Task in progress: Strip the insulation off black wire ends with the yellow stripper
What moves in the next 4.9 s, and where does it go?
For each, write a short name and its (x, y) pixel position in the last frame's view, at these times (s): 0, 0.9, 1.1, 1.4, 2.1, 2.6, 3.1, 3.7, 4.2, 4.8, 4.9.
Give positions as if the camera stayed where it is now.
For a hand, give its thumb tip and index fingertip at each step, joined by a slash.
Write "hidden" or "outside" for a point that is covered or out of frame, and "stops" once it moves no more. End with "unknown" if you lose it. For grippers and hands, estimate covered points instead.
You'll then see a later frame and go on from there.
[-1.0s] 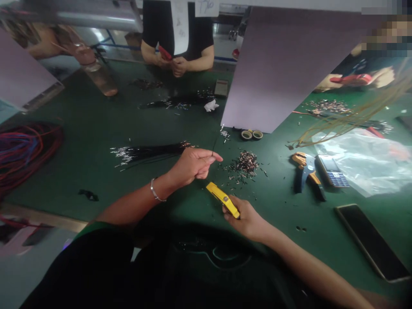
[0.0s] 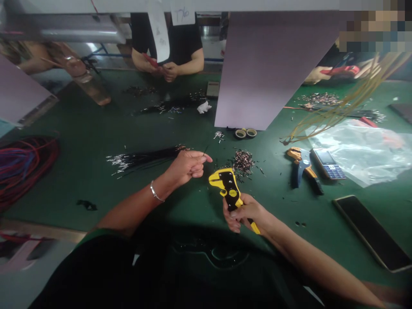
yellow and black wire stripper: (231, 192) (228, 195) (233, 187) (230, 192) (232, 193) (233, 195) (253, 179) (218, 199) stops
short black wire: (206, 150) (207, 151) (207, 151) (205, 147) (203, 148) (202, 148) (201, 144) (183, 132) (190, 140) (201, 161) (206, 169)
left hand: (209, 159)/(211, 163) (208, 158)/(210, 162) (210, 160)/(212, 164) (206, 156)/(207, 160) (205, 157)/(207, 161) (205, 157)/(206, 161) (205, 153)/(207, 155) (191, 140)/(195, 139) (198, 148)/(203, 148) (215, 177)/(216, 174) (218, 187)/(219, 184)
right hand: (231, 219)/(229, 211) (224, 218)/(225, 212) (230, 211)/(228, 203) (232, 217)/(228, 209) (235, 223)/(231, 214) (240, 224)/(233, 215) (252, 204)/(245, 195) (225, 207)/(223, 194) (224, 191)/(223, 186) (222, 180)/(222, 185) (222, 182)/(224, 186)

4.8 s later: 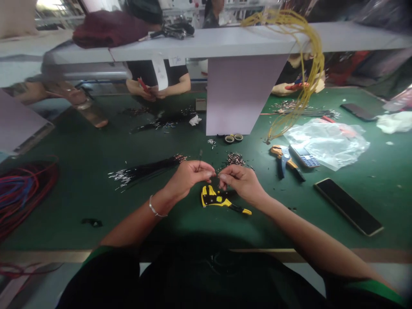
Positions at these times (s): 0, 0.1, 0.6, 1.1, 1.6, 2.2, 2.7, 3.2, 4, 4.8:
yellow and black wire stripper: (219, 199) (219, 199) (219, 199) (218, 198) (231, 190) (232, 191) (236, 188) (229, 190) (226, 190) (227, 193)
short black wire: (200, 162) (205, 167) (197, 166) (192, 176) (182, 173) (187, 170) (186, 171) (190, 176) (189, 178) (189, 180)
left hand: (213, 174)/(214, 171) (217, 182)/(218, 179) (210, 186)/(210, 187) (201, 179)/(205, 182) (195, 179)/(197, 180) (205, 175)/(202, 179) (203, 174)/(204, 173) (205, 179)/(208, 179) (205, 182)/(207, 182) (205, 184)/(207, 186)
right hand: (219, 175)/(220, 180) (220, 176)/(222, 180) (229, 176)/(234, 183) (229, 210)/(222, 189) (243, 204)/(229, 188) (234, 208)/(224, 200) (235, 210)/(221, 194) (232, 218)/(212, 203) (222, 217)/(216, 211) (219, 214)/(222, 214)

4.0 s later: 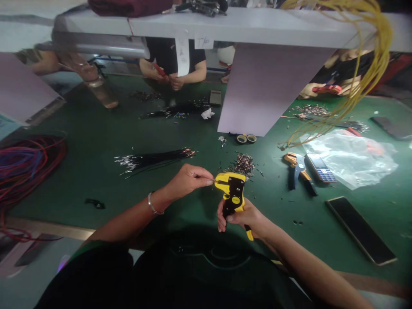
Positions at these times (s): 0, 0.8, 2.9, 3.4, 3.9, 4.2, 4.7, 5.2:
yellow and black wire stripper: (235, 195) (235, 198) (248, 200) (260, 202) (284, 201) (283, 202) (281, 202) (277, 200)
short black wire: (196, 174) (196, 177) (209, 174) (223, 172) (235, 154) (235, 154) hidden hidden
right hand: (227, 222)/(222, 214) (225, 219)/(227, 218) (237, 218)/(242, 217) (250, 218)/(254, 218) (267, 215)/(271, 215) (267, 216)/(270, 216) (265, 217)/(269, 217) (263, 214)/(266, 214)

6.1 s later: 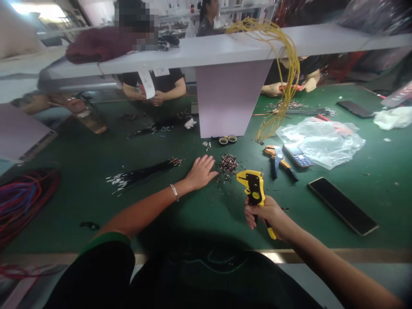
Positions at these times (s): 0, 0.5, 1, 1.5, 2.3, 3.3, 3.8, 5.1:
yellow and black wire stripper: (254, 191) (253, 191) (249, 190) (229, 187) (213, 194) (211, 194) (209, 195) (208, 210)
short black wire: hidden hidden (198, 171) (190, 159) (183, 160) (185, 171) (179, 170) (158, 162)
left hand: (217, 173)/(214, 161) (227, 163)/(222, 154) (205, 172)/(208, 169) (198, 169)/(202, 163) (187, 171)/(190, 172) (190, 179)/(191, 184) (188, 179)/(188, 183) (170, 167)/(172, 169)
right hand: (243, 207)/(246, 207) (240, 206)/(244, 206) (238, 206)/(243, 206) (223, 205)/(228, 206) (213, 217)/(217, 216) (221, 221)/(216, 216) (227, 225)/(216, 217) (226, 216)/(217, 207)

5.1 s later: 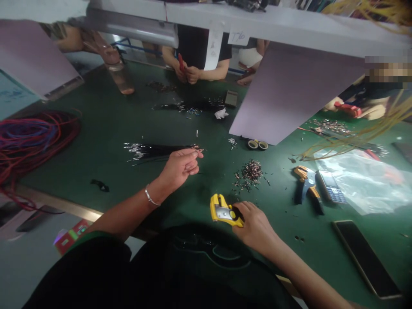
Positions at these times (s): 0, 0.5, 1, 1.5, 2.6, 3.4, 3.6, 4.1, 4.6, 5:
yellow and black wire stripper: (228, 214) (213, 215) (216, 215) stops
short black wire: (196, 146) (191, 144) (201, 149) (216, 169) (203, 160) (219, 152) (223, 150) (235, 144) (245, 190) (236, 195)
left hand: (200, 154)/(202, 157) (196, 152)/(199, 153) (205, 158)/(208, 160) (215, 179)/(222, 183) (206, 169)/(212, 173) unknown
right hand: (238, 223)/(231, 210) (224, 219)/(218, 210) (219, 186)/(218, 181) (225, 187)/(220, 189) (249, 168)/(244, 169) (151, 192)/(156, 169) (155, 240)/(155, 241) (243, 182)/(236, 177) (256, 182)/(250, 185) (240, 191)/(238, 195)

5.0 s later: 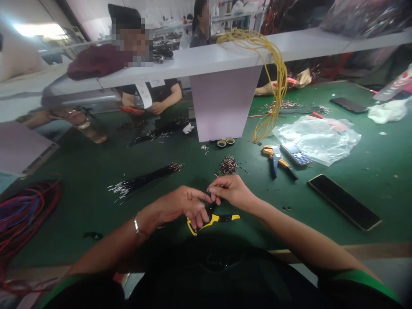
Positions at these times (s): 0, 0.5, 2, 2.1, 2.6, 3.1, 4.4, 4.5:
yellow and black wire stripper: (207, 221) (207, 221) (207, 221) (207, 221) (211, 207) (229, 174) (221, 179) (221, 179)
short black wire: (207, 194) (209, 193) (186, 182) (186, 182) (183, 178) (192, 179) (205, 182) (206, 184)
left hand: (205, 204)/(212, 204) (205, 201)/(207, 204) (194, 182)/(194, 185) (192, 182)/(192, 185) (186, 177)/(187, 181) (194, 178)/(193, 182) (201, 185)/(206, 188) (201, 186)/(206, 189)
right hand: (207, 190)/(209, 194) (213, 182)/(215, 187) (233, 204)/(228, 190) (222, 220)/(212, 196) (224, 213)/(216, 200) (231, 189)/(221, 178) (225, 204)/(215, 185) (224, 204)/(215, 186)

